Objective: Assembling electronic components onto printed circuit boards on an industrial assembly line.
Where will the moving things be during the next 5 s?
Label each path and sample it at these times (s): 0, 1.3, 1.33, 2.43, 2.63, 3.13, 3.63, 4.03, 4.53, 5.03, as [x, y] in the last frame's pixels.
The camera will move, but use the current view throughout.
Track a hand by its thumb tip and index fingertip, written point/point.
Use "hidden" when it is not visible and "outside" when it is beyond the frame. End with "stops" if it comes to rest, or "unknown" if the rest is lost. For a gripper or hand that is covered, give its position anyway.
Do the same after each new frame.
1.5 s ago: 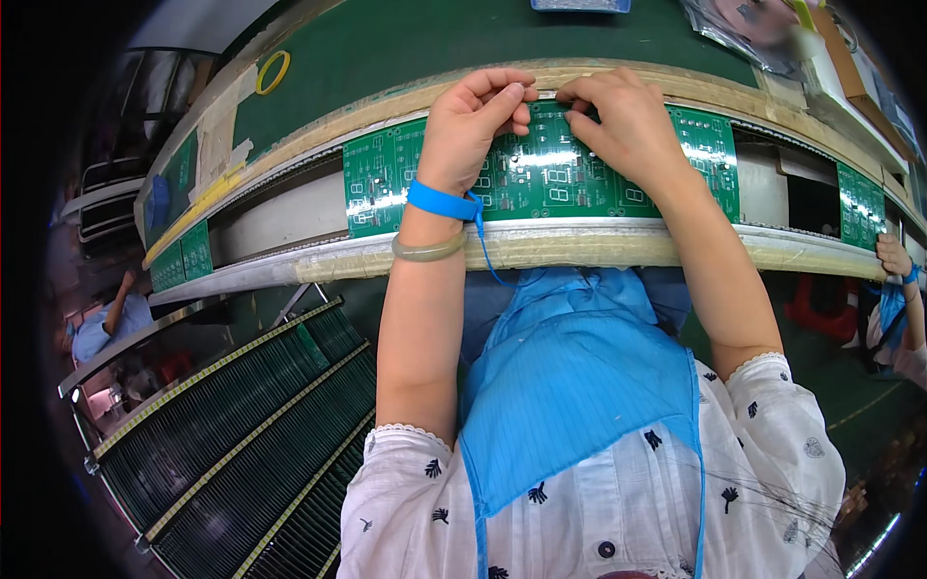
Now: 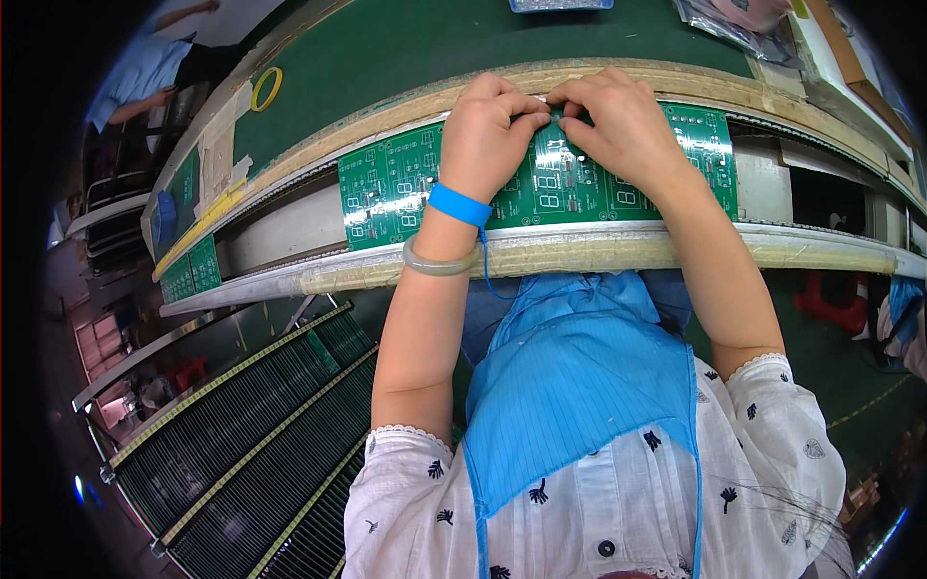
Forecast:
small clear LED: hidden hidden hidden [644, 32] [663, 54] [669, 72] [649, 107] [644, 110] stops
small clear LED: hidden hidden hidden hidden hidden hidden hidden [630, 34] [620, 73] [620, 79]
left hand: [542, 118]/[538, 106] [555, 53]/[530, 57] [541, 23]/[525, 23] outside outside outside outside [614, 31]/[616, 25] [615, 73]/[616, 65] [615, 80]/[616, 70]

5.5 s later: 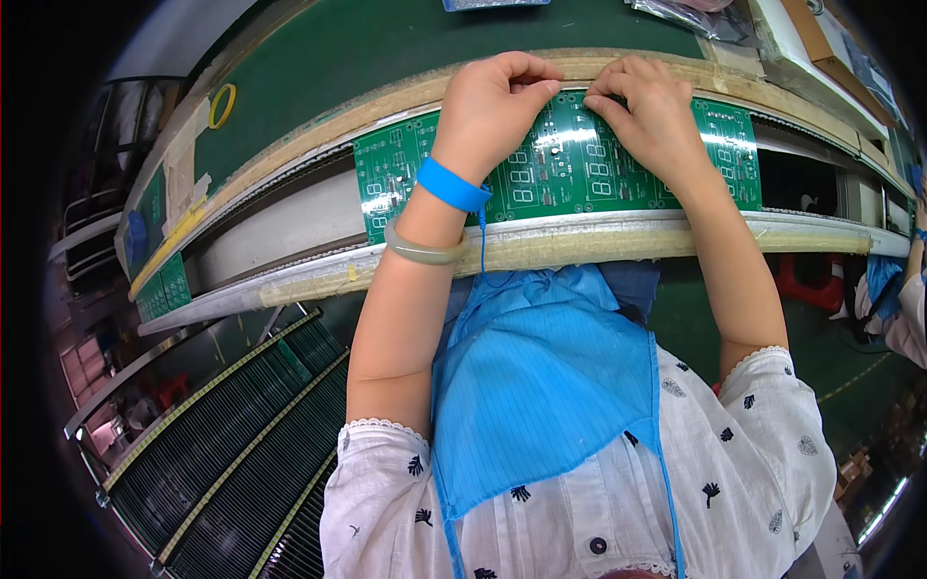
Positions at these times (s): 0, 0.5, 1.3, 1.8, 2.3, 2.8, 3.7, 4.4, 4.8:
small clear LED: [562, 83] [561, 86] [578, 93] hidden hidden hidden hidden hidden hidden
left hand: [556, 86]/[556, 76] [553, 85]/[551, 75] [569, 94]/[564, 84] [567, 101]/[567, 94] [565, 100]/[568, 96] [564, 100]/[567, 96] outside outside [485, 25]/[488, 16]
right hand: [593, 101]/[598, 95] [594, 99]/[598, 93] [599, 93]/[603, 88] [604, 82]/[612, 78] unknown

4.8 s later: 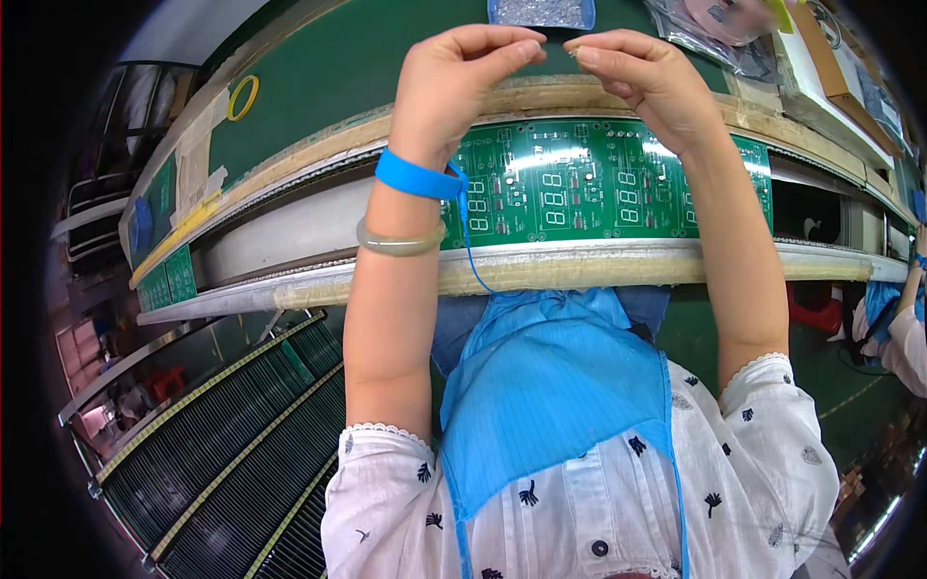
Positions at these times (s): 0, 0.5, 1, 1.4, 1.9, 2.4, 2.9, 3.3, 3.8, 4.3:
small clear LED: [572, 52] [570, 85] [567, 113] [564, 125] [566, 127] [566, 129] [564, 130] [566, 130] [565, 127] hidden
small clear LED: [542, 48] [538, 87] [540, 96] [546, 108] [546, 116] hidden hidden hidden hidden hidden
left hand: [532, 47]/[533, 38] [527, 91]/[531, 75] [532, 100]/[530, 92] [535, 109]/[529, 98] [537, 115]/[531, 106] [546, 122]/[541, 116] [548, 125]/[542, 120] [549, 125]/[543, 120] [548, 126]/[539, 122] [536, 138]/[525, 133]
right hand: [587, 55]/[572, 47] [582, 93]/[576, 85] [578, 114]/[578, 104] [577, 125]/[578, 116] [579, 128]/[580, 120] [578, 132]/[579, 119] [578, 131]/[580, 117] [579, 131]/[582, 118] [576, 130]/[579, 119] [557, 134]/[563, 133]

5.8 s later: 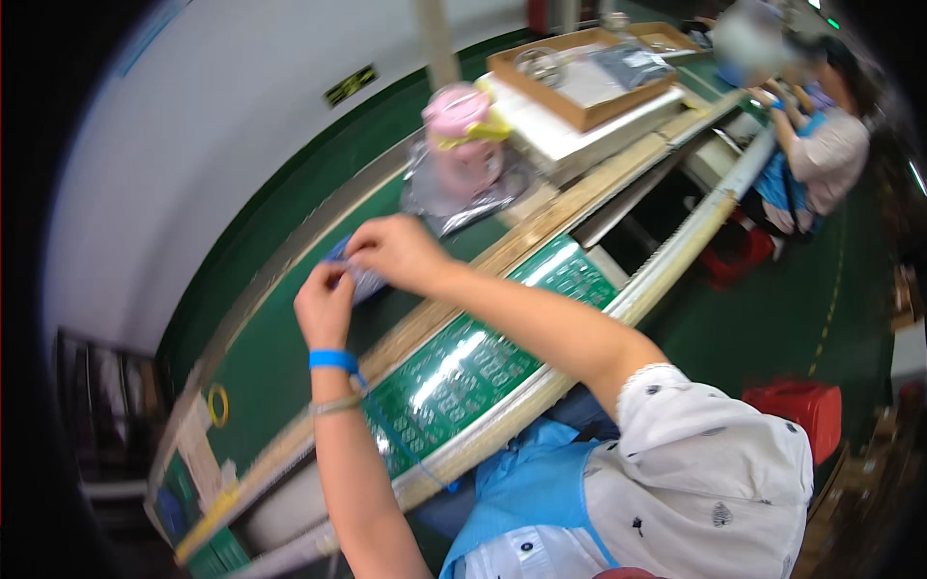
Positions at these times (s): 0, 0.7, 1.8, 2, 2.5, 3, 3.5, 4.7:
small clear LED: hidden [403, 329] [416, 348] [419, 347] [418, 350] stops
small clear LED: hidden [380, 349] [395, 372] [394, 372] [395, 372] [395, 372] [396, 371] [404, 356]
left hand: [347, 274]/[345, 269] [375, 358]/[374, 345] [392, 382]/[388, 370] [392, 382]/[388, 370] [394, 381]/[389, 369] [394, 380]/[390, 370] [394, 380]/[392, 369] [400, 362]/[395, 356]
right hand: [359, 258]/[356, 251] [406, 325]/[398, 313] [421, 347]/[414, 337] [422, 348]/[415, 337] [422, 349]/[415, 340] [428, 349]/[419, 337] [424, 348]/[416, 343] [421, 352]/[413, 343]

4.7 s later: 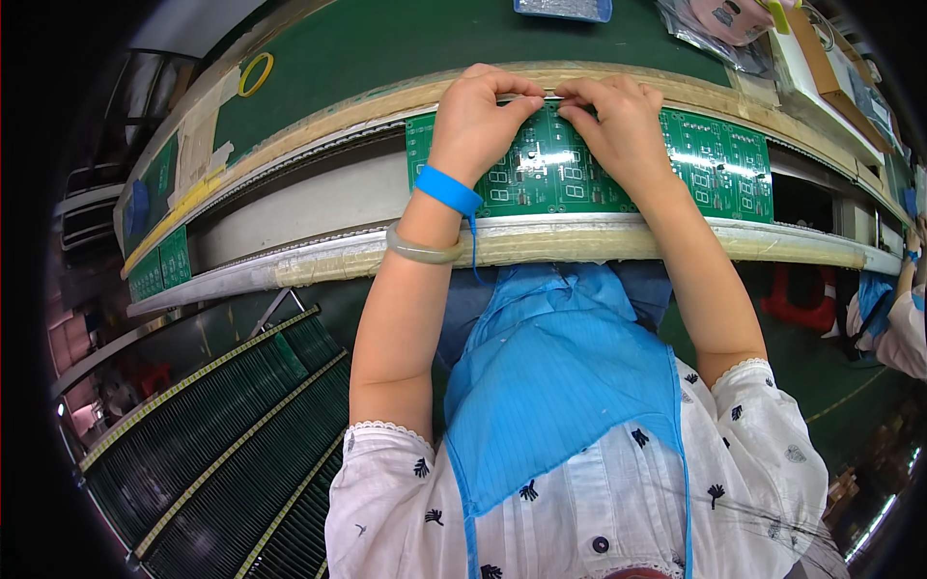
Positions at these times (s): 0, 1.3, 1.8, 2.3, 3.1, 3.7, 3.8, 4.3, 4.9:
small clear LED: [558, 109] hidden hidden [580, 116] [568, 113] hidden hidden hidden hidden
left hand: [537, 100]/[532, 93] [522, 105]/[530, 106] [537, 114]/[544, 115] [532, 98]/[533, 87] [531, 95]/[534, 81] [537, 103]/[542, 92] [542, 106]/[548, 96] [545, 115]/[554, 102] [547, 113]/[559, 101]
right hand: [567, 108]/[563, 94] [541, 112]/[545, 96] [563, 118]/[563, 106] [593, 120]/[592, 111] [579, 115]/[578, 107] [593, 91]/[594, 82] stops

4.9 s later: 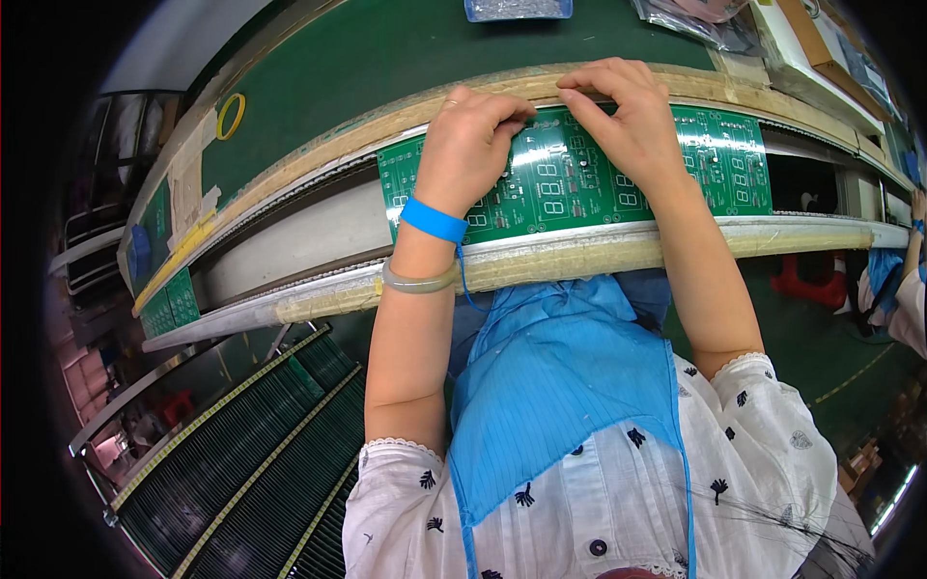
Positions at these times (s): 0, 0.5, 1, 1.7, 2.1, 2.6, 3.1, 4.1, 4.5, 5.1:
small clear LED: hidden hidden hidden hidden hidden [523, 7] [479, 92] [488, 126] [485, 125] [481, 128]
small clear LED: hidden hidden hidden hidden hidden [489, 6] [425, 99] [436, 112] stops
left hand: [518, 124]/[529, 110] [517, 123]/[528, 113] [521, 127]/[530, 118] outside/[512, 2] outside [480, 13]/[487, 6] [413, 105]/[420, 94] [426, 123]/[427, 106] stops
right hand: [570, 97]/[568, 88] [569, 97]/[566, 88] [569, 97]/[567, 88] outside outside [534, 10]/[521, 7] [484, 92]/[464, 78] [502, 125]/[480, 113] [500, 123]/[476, 109] [494, 123]/[475, 117]

